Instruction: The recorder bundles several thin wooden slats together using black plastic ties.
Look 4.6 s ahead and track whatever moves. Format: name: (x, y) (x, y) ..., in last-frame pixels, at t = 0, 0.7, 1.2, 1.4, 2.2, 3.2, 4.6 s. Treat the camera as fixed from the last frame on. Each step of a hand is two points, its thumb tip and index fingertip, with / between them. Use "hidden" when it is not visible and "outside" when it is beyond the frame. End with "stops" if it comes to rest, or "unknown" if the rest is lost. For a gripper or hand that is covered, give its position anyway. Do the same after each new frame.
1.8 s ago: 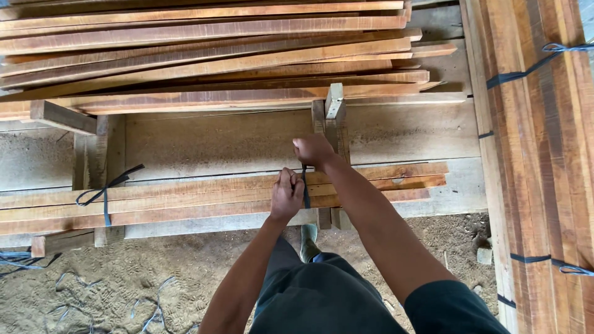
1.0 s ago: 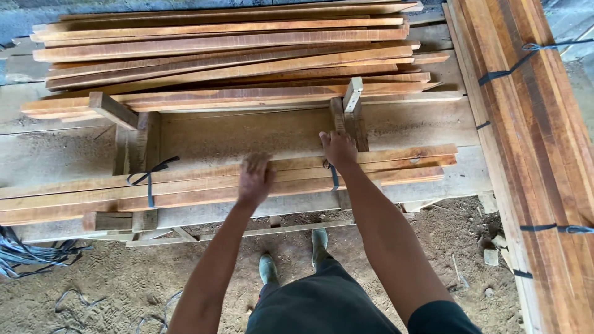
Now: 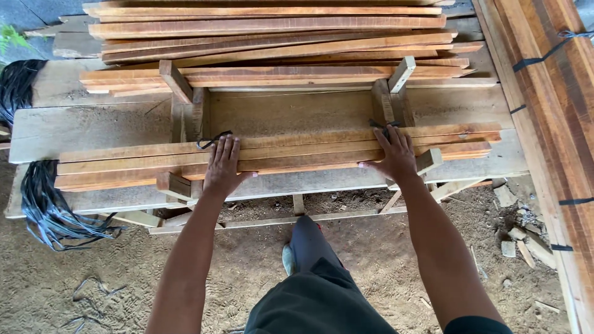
tied bundle of wooden slats: (295, 152) (295, 142) (290, 134) (287, 129) (291, 127) (293, 127) (279, 129)
left hand: (255, 176)/(238, 137) (250, 144)/(240, 131) (243, 124)/(237, 123) (242, 115)/(234, 117) (285, 138)/(264, 116) (281, 137)/(262, 116) (347, 138)/(341, 112)
right hand: (362, 166)/(373, 129) (359, 134)/(364, 121) (359, 115)/(373, 112) (348, 111)/(361, 103) (297, 134)/(307, 110) (337, 132)/(353, 110) (397, 131)/(390, 103)

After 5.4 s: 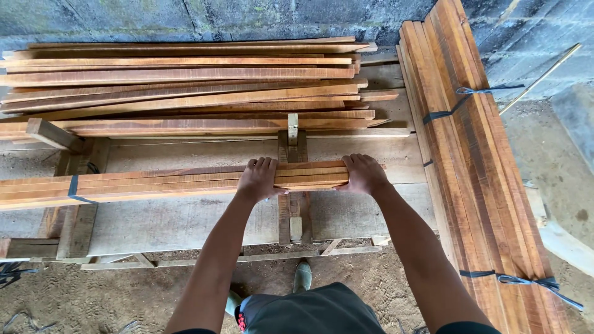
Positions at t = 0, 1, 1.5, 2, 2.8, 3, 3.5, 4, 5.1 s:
tied bundle of wooden slats: (176, 183) (175, 181) (166, 180) (180, 180) (174, 183) (172, 183) (163, 184) (144, 183) (98, 187)
left hand: (283, 195)/(274, 164) (283, 192)/(274, 163) (268, 192)/(269, 161) (154, 199)/(147, 165) (151, 201)/(141, 170) (150, 201)/(140, 170) (145, 199)/(136, 170) (33, 206)/(19, 174) outside
right hand: (339, 187)/(345, 161) (333, 188)/(343, 162) (268, 194)/(276, 162) (235, 195)/(247, 165) (218, 196)/(236, 169) (213, 198)/(232, 170) (192, 199)/(209, 171) (102, 199)/(122, 172) (46, 201)/(61, 175)

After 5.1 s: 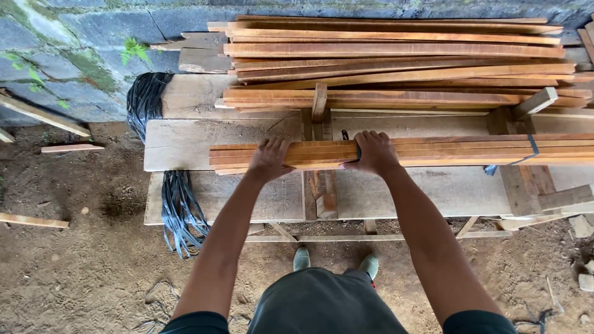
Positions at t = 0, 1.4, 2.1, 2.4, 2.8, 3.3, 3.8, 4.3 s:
tied bundle of wooden slats: (436, 151) (442, 149) (446, 150) (451, 150) (455, 151) (445, 155) stops
left hand: (290, 169)/(290, 139) (211, 150)/(217, 146) (248, 141)/(250, 135) (311, 146)/(293, 137) (365, 164)/(340, 139) (398, 172)/(387, 138) (387, 170)/(380, 144) (391, 170)/(382, 147)
right hand: (345, 167)/(358, 143) (298, 167)/(313, 141) (302, 166)/(314, 140) (323, 165)/(322, 133) (384, 166)/(383, 135) (484, 172)/(489, 139) (485, 166)/(498, 141) (484, 167)/(493, 143)

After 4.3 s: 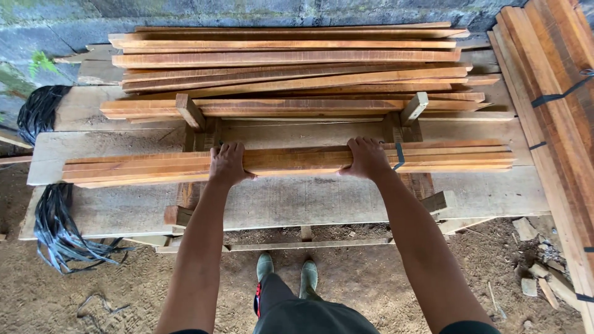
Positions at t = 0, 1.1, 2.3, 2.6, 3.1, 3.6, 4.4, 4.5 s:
tied bundle of wooden slats: (304, 161) (309, 169) (307, 160) (305, 161) (305, 160) (303, 159) (305, 145) (305, 143)
left hand: (253, 177)/(241, 154) (255, 178)/(248, 149) (248, 179)/(254, 141) (245, 179)/(256, 146) (241, 167)/(257, 148) (240, 182)/(258, 143) (308, 157)/(304, 127) (298, 157)/(304, 126)
right hand: (342, 172)/(351, 147) (345, 174)/(358, 149) (370, 172)/(363, 140) (366, 177)/(363, 143) (366, 178)/(359, 149) (371, 172)/(357, 140) (309, 157)/(309, 124) (316, 155)/(311, 124)

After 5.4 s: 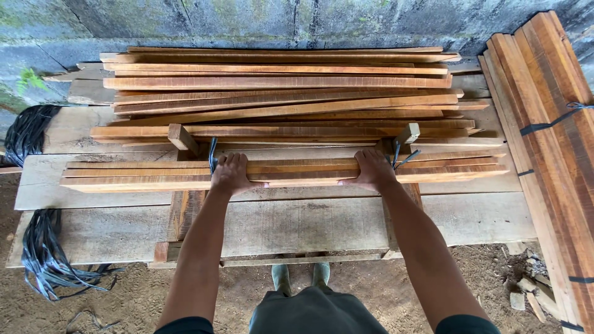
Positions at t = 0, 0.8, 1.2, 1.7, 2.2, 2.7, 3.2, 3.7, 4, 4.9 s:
tied bundle of wooden slats: (297, 172) (300, 190) (297, 181) (293, 180) (296, 171) (294, 169) (298, 165) (290, 164) (290, 163) (341, 119)
left hand: (266, 185)/(244, 164) (265, 197)/(244, 183) (260, 176)/(251, 160) (258, 173)/(250, 163) (260, 165)/(252, 152) (267, 165)/(250, 154) (267, 164)/(236, 164) (260, 168)/(244, 187) (252, 155)/(262, 174) (279, 114)/(290, 116)
right hand: (344, 185)/(359, 161) (343, 192)/(356, 179) (346, 173)/(354, 162) (344, 172)/(353, 162) (345, 166)/(355, 155) (343, 176)/(352, 152) (332, 158)/(348, 160) (313, 147)/(317, 143) (306, 146)/(320, 148) (388, 155)/(426, 122)

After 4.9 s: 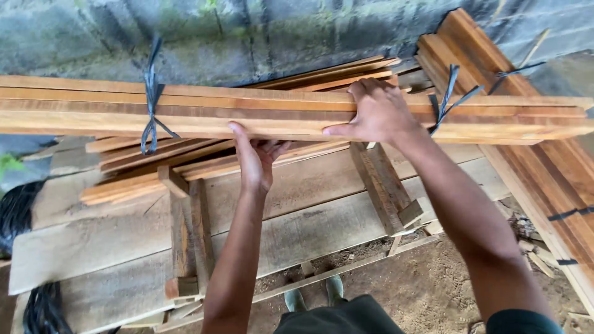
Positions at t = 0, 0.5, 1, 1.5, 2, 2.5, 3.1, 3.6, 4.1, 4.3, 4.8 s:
tied bundle of wooden slats: (288, 115) (374, 146) (482, 163) (520, 166) (527, 146) (537, 140) (532, 141) (538, 137) (537, 135) (545, 132) (548, 132)
left hand: (233, 120)/(248, 127) (337, 123)/(325, 127) (459, 137)/(429, 146) (504, 138)/(473, 147) (511, 117)/(484, 131) (525, 108)/(496, 123) (524, 124)/(485, 120) (536, 119)/(506, 110) (531, 116)/(503, 108) (533, 119)/(504, 106) (516, 123)/(506, 110)
right hand: (334, 135)/(356, 102) (395, 174)/(438, 148) (501, 198)/(525, 188) (548, 195)/(566, 188) (553, 163)/(571, 164) (555, 153)/(572, 161) (535, 159)/(565, 146) (538, 153)/(551, 154) (535, 146)/(554, 144) (554, 132)/(578, 123) (560, 136)/(576, 130)

